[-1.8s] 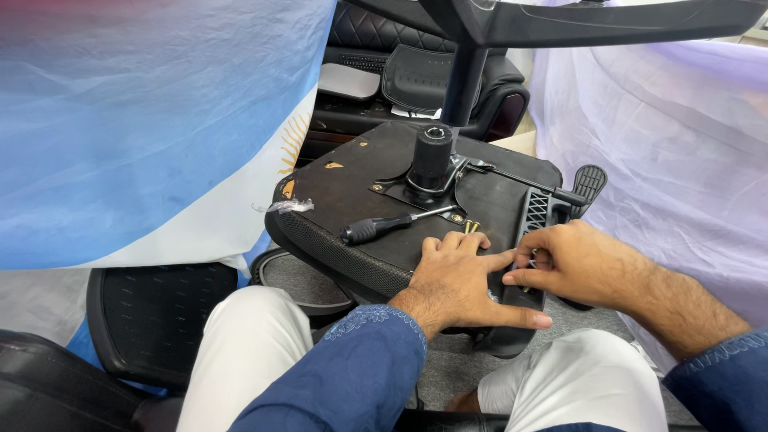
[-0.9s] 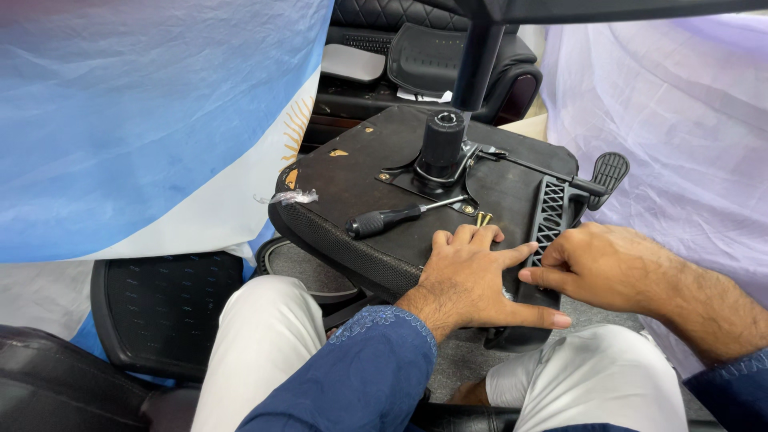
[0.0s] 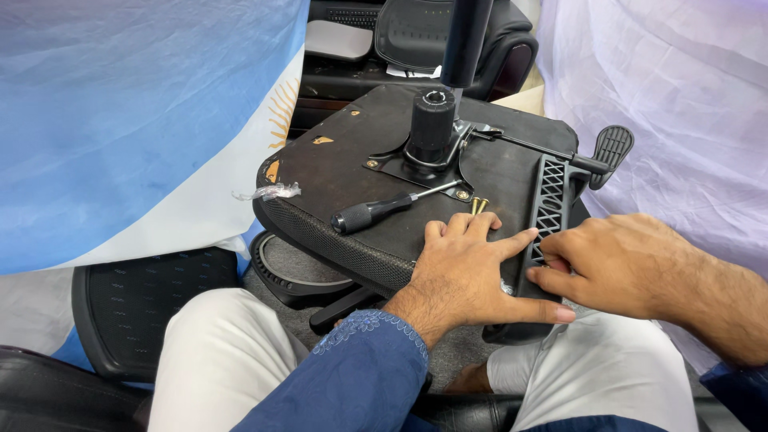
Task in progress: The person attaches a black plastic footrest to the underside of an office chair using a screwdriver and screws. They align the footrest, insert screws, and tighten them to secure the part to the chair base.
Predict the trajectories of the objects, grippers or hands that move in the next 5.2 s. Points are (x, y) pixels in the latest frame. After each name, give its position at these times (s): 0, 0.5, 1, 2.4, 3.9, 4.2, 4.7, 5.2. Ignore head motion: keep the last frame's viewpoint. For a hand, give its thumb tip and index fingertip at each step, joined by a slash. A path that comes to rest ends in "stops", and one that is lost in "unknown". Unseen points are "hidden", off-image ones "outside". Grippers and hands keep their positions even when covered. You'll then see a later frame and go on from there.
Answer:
right hand: (538, 278)/(580, 285) (542, 279)/(576, 280) (553, 262)/(560, 266) (537, 267)/(540, 262) (541, 266)/(539, 251) (533, 264)/(560, 275) (525, 265)/(559, 278) (533, 267)/(563, 275)

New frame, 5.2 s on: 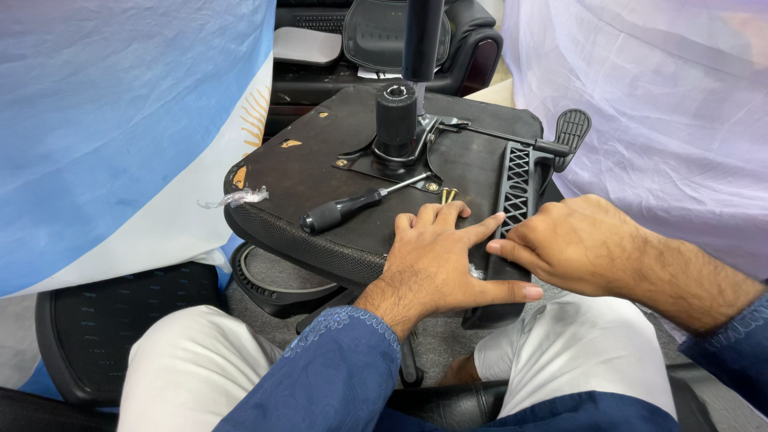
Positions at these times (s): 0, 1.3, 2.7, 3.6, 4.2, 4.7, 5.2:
black-handled screwdriver: (361, 202) (361, 202) (361, 202) (370, 155) (514, 121) (473, 192) (487, 165)
left hand: (532, 308)/(492, 223) (537, 310)/(494, 224) (535, 310)/(486, 234) (523, 290)/(487, 227) (513, 272)/(498, 228) (515, 272)/(479, 235) (517, 270)/(496, 229)
right hand: (502, 254)/(534, 260) (519, 255)/(522, 240) (488, 226)/(510, 234) (373, 174)/(370, 143) (510, 112)/(522, 84) (463, 208)/(459, 176) (478, 185)/(481, 147)

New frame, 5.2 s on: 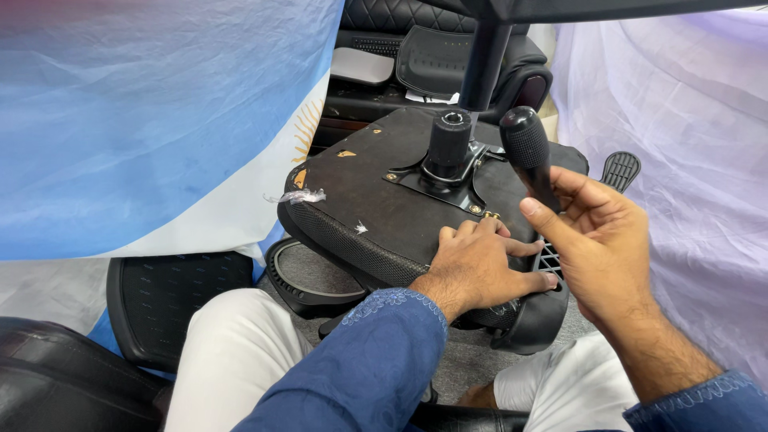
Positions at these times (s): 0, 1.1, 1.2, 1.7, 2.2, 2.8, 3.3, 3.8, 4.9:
black-handled screwdriver: (542, 190) (566, 181) (566, 182) (581, 181) (561, 180) (584, 182) (592, 182) (593, 185) (586, 180)
left hand: (555, 292)/(534, 252) (549, 289)/(535, 248) (547, 288)/(535, 248) (546, 281)/(537, 247) (548, 281)/(534, 246) (535, 272)/(531, 242) (534, 272)/(530, 242) (534, 271)/(530, 240) (559, 248)/(558, 241)
right hand: (529, 208)/(535, 173) (551, 196)/(554, 168) (549, 196)/(552, 168) (583, 193)/(562, 164) (552, 201)/(541, 163) (578, 198)/(569, 161) (583, 199)/(575, 163) (581, 209)/(576, 172) (596, 198)/(577, 152)

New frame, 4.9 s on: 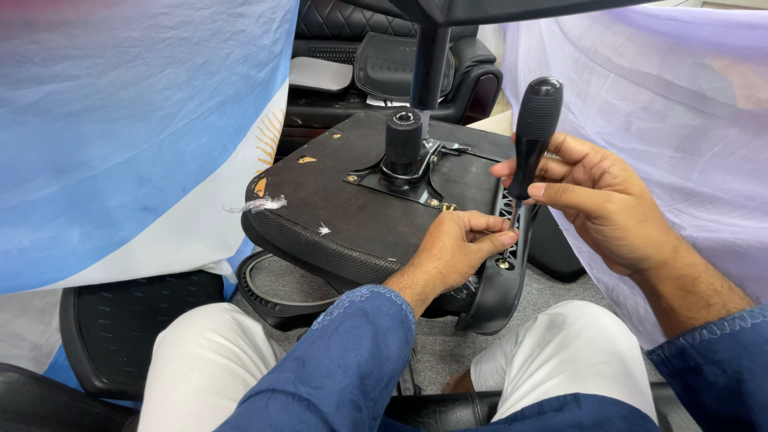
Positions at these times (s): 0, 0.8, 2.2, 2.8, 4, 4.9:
left hand: (514, 239)/(514, 232) (511, 239)/(520, 245) (514, 247)/(518, 250) stops
right hand: (536, 188)/(516, 145) (521, 201)/(516, 170) (521, 197)/(510, 164) (531, 196)/(513, 157) (524, 198)/(522, 156) (525, 196)/(508, 155)

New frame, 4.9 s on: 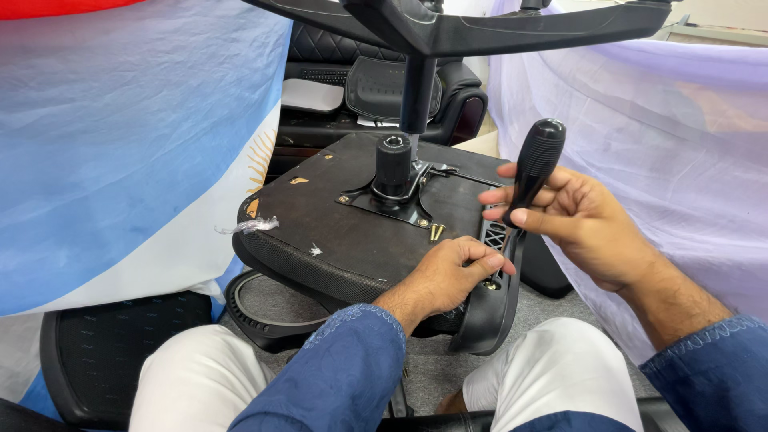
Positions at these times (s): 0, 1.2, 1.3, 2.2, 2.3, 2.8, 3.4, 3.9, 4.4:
right hand: (519, 217)/(503, 177) (512, 217)/(513, 188) (510, 219)/(517, 186) (518, 220)/(509, 183) (515, 222)/(506, 181) (529, 229)/(508, 190) (520, 228)/(511, 193) (534, 222)/(508, 185) (535, 223)/(514, 190)

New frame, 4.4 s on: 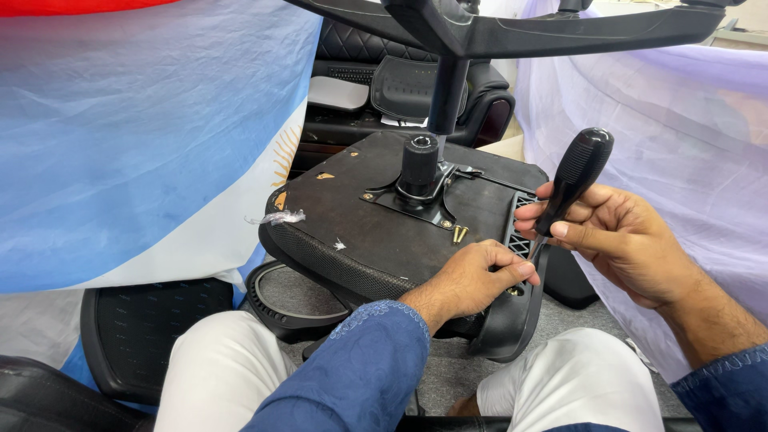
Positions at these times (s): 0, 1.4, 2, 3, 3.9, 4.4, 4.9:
right hand: (559, 228)/(538, 194) (556, 233)/(543, 200) (551, 227)/(529, 184) (548, 229)/(537, 193) (548, 228)/(534, 194) (532, 227)/(533, 201) (550, 223)/(532, 188)

